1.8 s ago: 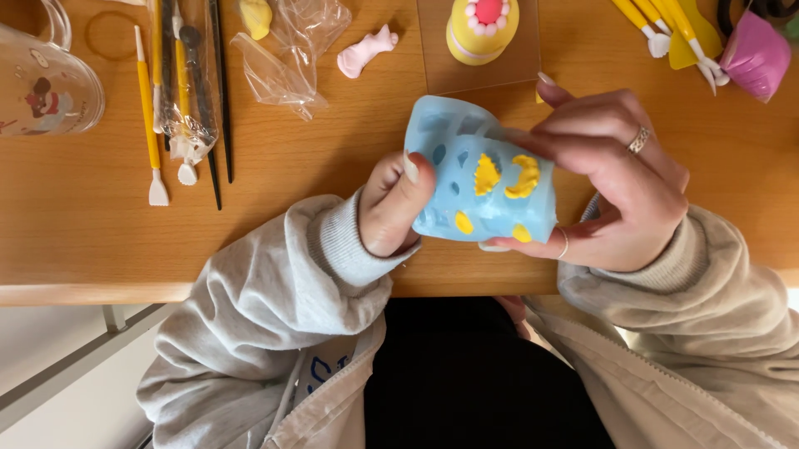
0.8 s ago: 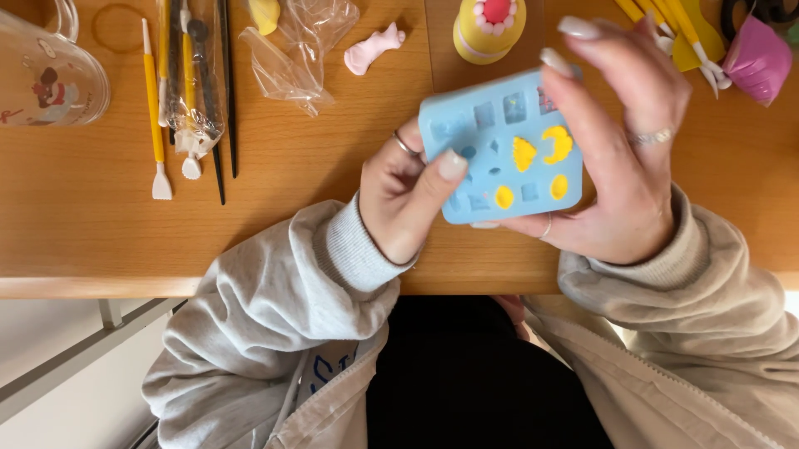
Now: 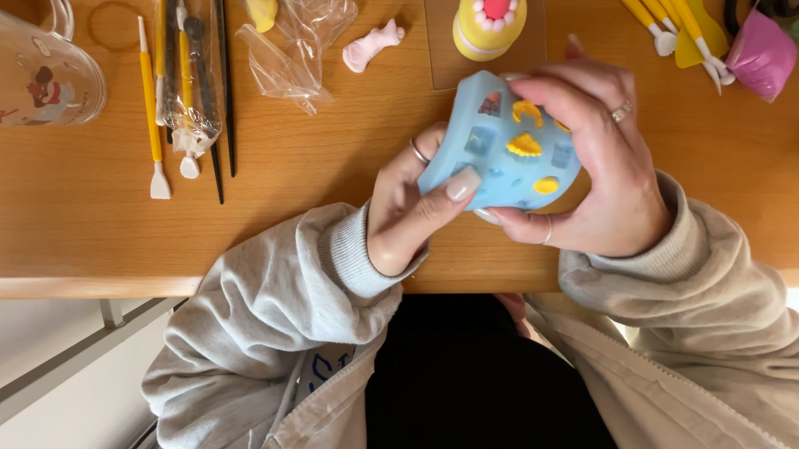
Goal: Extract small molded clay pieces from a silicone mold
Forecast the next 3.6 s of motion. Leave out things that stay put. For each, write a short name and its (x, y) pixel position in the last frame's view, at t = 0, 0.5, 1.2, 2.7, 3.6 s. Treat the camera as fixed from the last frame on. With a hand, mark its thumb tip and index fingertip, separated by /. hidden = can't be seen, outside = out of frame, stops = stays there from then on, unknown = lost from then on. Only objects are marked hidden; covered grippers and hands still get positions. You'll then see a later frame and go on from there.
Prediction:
light blue silicone mold: (502, 147) (553, 149) (504, 125) (497, 126) (490, 85)
yellow ridged cone-shaped clay piece: (524, 146) (536, 170) (493, 133) (520, 133) (511, 87)
yellow oval clay piece: (546, 186) (574, 211) (552, 130) (490, 138) (493, 122)
left hand: (465, 182)/(478, 154) (465, 198)/(493, 163) (480, 175)/(494, 127) (451, 128)/(452, 129) (464, 128)/(466, 136)
right hand: (485, 201)/(526, 83) (528, 227)/(531, 130) (592, 132)/(575, 112) (471, 172)/(504, 62) (485, 204)/(531, 27)

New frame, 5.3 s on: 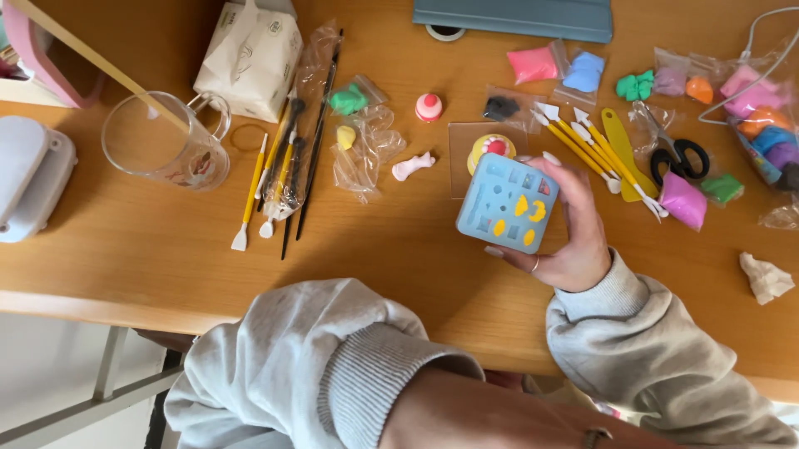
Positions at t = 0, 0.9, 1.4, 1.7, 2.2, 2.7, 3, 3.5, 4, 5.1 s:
light blue silicone mold: (507, 203) (500, 221) (503, 221) (504, 223) (506, 216) (513, 218) (507, 213) (506, 208) (504, 211) (483, 241)
yellow ridged cone-shaped clay piece: (521, 206) (512, 221) (515, 224) (517, 233) (517, 228) (506, 228) (505, 222) (502, 220) (493, 231) (483, 202)
yellow oval clay piece: (499, 227) (496, 249) (497, 252) hidden hidden hidden hidden hidden hidden (478, 260)
right hand: (495, 244)/(552, 162) (496, 273)/(514, 187) (492, 264)/(518, 176) (490, 250)/(521, 193) (494, 234)/(525, 195) (492, 227)/(522, 189) (492, 227)/(521, 186) (492, 226)/(523, 185) (496, 229)/(520, 188) (484, 264)/(499, 201)

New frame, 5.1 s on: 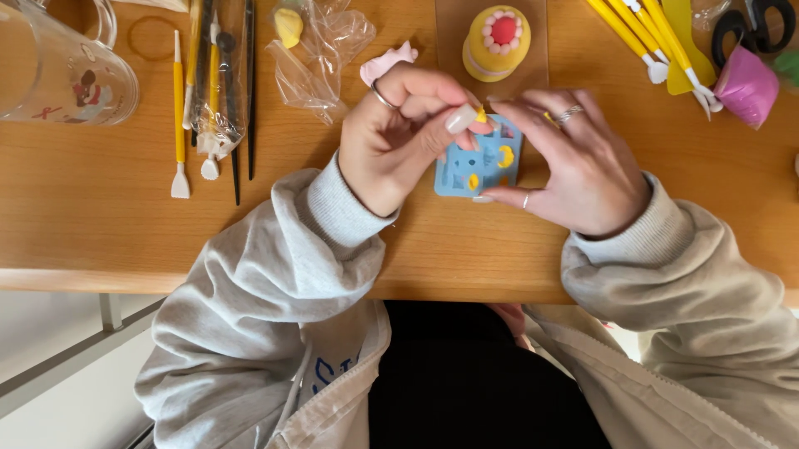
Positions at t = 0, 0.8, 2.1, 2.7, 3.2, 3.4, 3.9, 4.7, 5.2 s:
light blue silicone mold: (479, 158) (480, 147) (480, 147) (480, 147) (480, 147) (480, 147) (480, 147) (477, 164) (494, 208)
yellow ridged cone-shaped clay piece: (481, 115) (521, 179) (496, 155) (506, 158) (556, 74) (557, 86) (573, 107) hidden hidden
yellow oval clay piece: (473, 182) hidden hidden hidden (473, 176) (473, 176) (473, 176) (472, 186) (485, 228)
left hand: (463, 122)/(461, 101) (511, 170)/(525, 150) (440, 98)/(535, 92) (439, 100)/(536, 89) (379, 71)/(442, 33) (375, 66)/(438, 31) (376, 68)/(428, 25) (424, 133)/(436, 103) (458, 175)/(469, 156)
right hand: (481, 187)/(502, 102) (536, 174)/(519, 156) (519, 152)/(509, 125) (506, 165)/(506, 136) (548, 83)/(557, 55) (553, 99)/(559, 70) (572, 122)/(587, 87) (487, 203)/(516, 119) (503, 214)/(547, 144)

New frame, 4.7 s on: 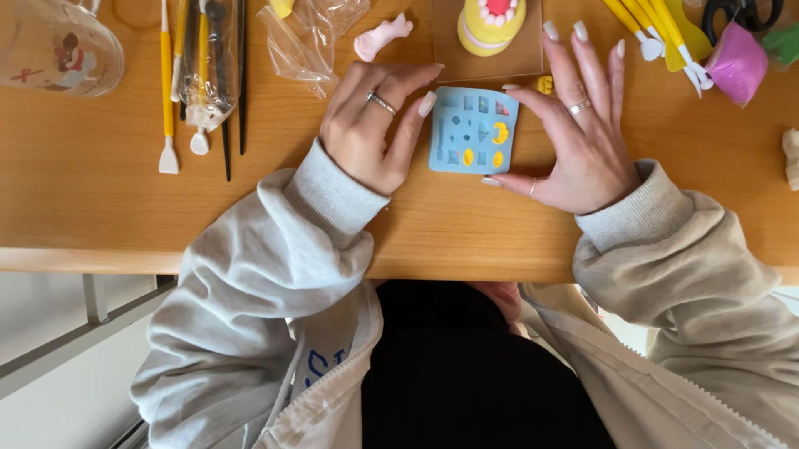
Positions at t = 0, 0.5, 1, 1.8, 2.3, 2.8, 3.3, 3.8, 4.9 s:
light blue silicone mold: (473, 131) (492, 164) outside (508, 48) (510, 50) (513, 43) (500, 37) stops
yellow oval clay piece: (468, 157) (482, 192) (538, 38) (548, 99) (544, 104) (540, 97) (516, 112) (524, 111) (511, 105)
left hand: (421, 96)/(432, 66) (455, 139)/(465, 122) (488, 80)/(479, 14) (492, 123)/(485, 70) (509, 117)/(445, 15) (532, 117)/outside (514, 89)/outside (515, 97)/outside (508, 106)/outside
right hand: (482, 178)/(512, 91) (499, 185)/(543, 112) (529, 100)/outside (501, 116)/(552, 40) (518, 111)/(554, 63) (517, 127)/(554, 108) (513, 118)/(546, 97) (514, 115)/(548, 95) (519, 116)/(553, 89)

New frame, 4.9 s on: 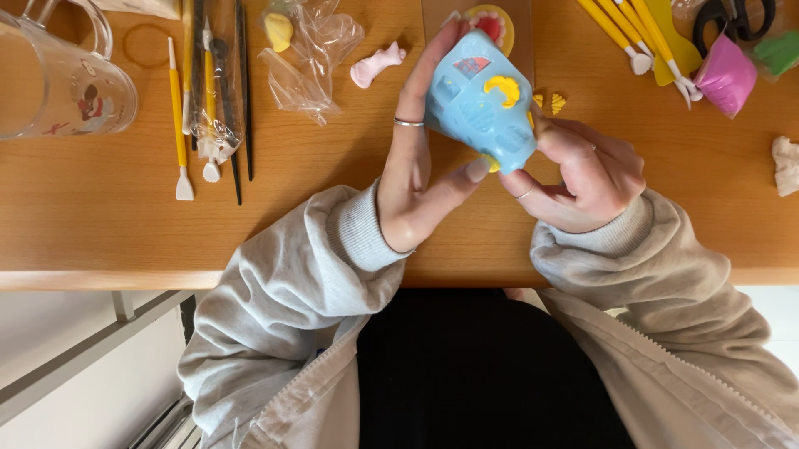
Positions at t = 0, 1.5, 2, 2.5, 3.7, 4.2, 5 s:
light blue silicone mold: (482, 102) (711, 20) (698, 12) (611, 43) (461, 173) stops
yellow oval clay piece: (491, 163) hidden hidden hidden (522, 168) (517, 175) (586, 88)
left hand: (488, 163)/(445, 36) (373, 25)/(365, 57) (419, 7)/(427, 16) outside/(394, 9) (507, 166)/(519, 107) (500, 167)/(517, 105) (461, 133)/(472, 74)
right hand: (505, 153)/(536, 129) (749, 45)/(713, 21) (746, 36)/outside (630, 107)/(628, 72) (513, 172)/(527, 140) (511, 175)/(527, 149) (570, 94)/(592, 71)

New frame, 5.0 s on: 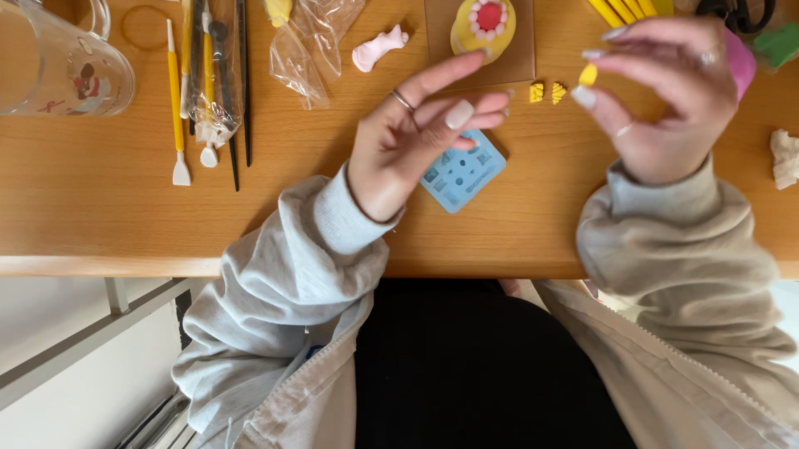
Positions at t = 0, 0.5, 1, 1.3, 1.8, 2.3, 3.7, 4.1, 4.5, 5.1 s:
light blue silicone mold: (457, 165) (457, 165) (457, 165) (457, 165) (457, 165) (457, 165) (467, 163) (469, 178) (485, 193) (471, 208)
yellow oval clay piece: (588, 75) (580, 92) (586, 99) (587, 99) (594, 90) stops
left hand: (463, 116)/(474, 60) (429, 89)/(439, 35) (432, 94)/(439, 37) (427, 95)/(433, 37) (405, 99)/(407, 41) (393, 102)/(400, 49) (406, 176)/(420, 153) (417, 172)/(437, 168) (443, 202)/(452, 186) (442, 195)/(444, 210)
right hand: (571, 83)/(594, 60) (574, 98)/(588, 81) (581, 104)/(595, 75) (579, 108)/(592, 84) (595, 97)/(601, 78) (593, 92)/(603, 69) (456, 205)/(486, 154) (475, 228)/(507, 153) (453, 252)/(485, 138) (439, 233)/(465, 155)

